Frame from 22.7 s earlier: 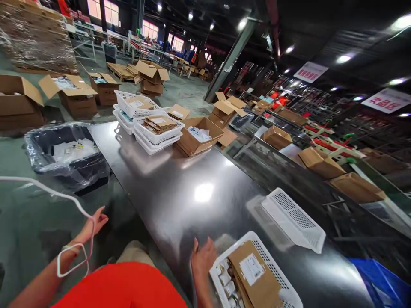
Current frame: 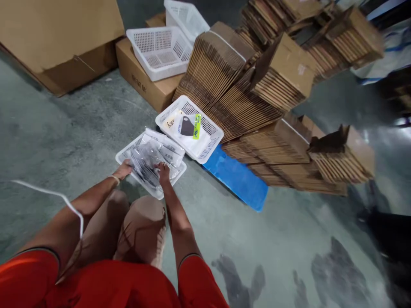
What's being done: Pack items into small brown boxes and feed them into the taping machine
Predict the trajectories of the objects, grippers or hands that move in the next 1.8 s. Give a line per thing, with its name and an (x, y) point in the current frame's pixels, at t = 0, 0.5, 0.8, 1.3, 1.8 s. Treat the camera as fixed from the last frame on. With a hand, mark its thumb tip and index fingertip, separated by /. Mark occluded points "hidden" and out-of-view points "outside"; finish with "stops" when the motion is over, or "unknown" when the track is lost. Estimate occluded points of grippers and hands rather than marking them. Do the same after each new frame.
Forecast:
clear plastic bag of parts: (157, 159) (171, 152) (100, 244) hidden hidden
right hand: (158, 160)/(157, 167) (183, 156)/(183, 167) (103, 252)/(125, 277) unknown

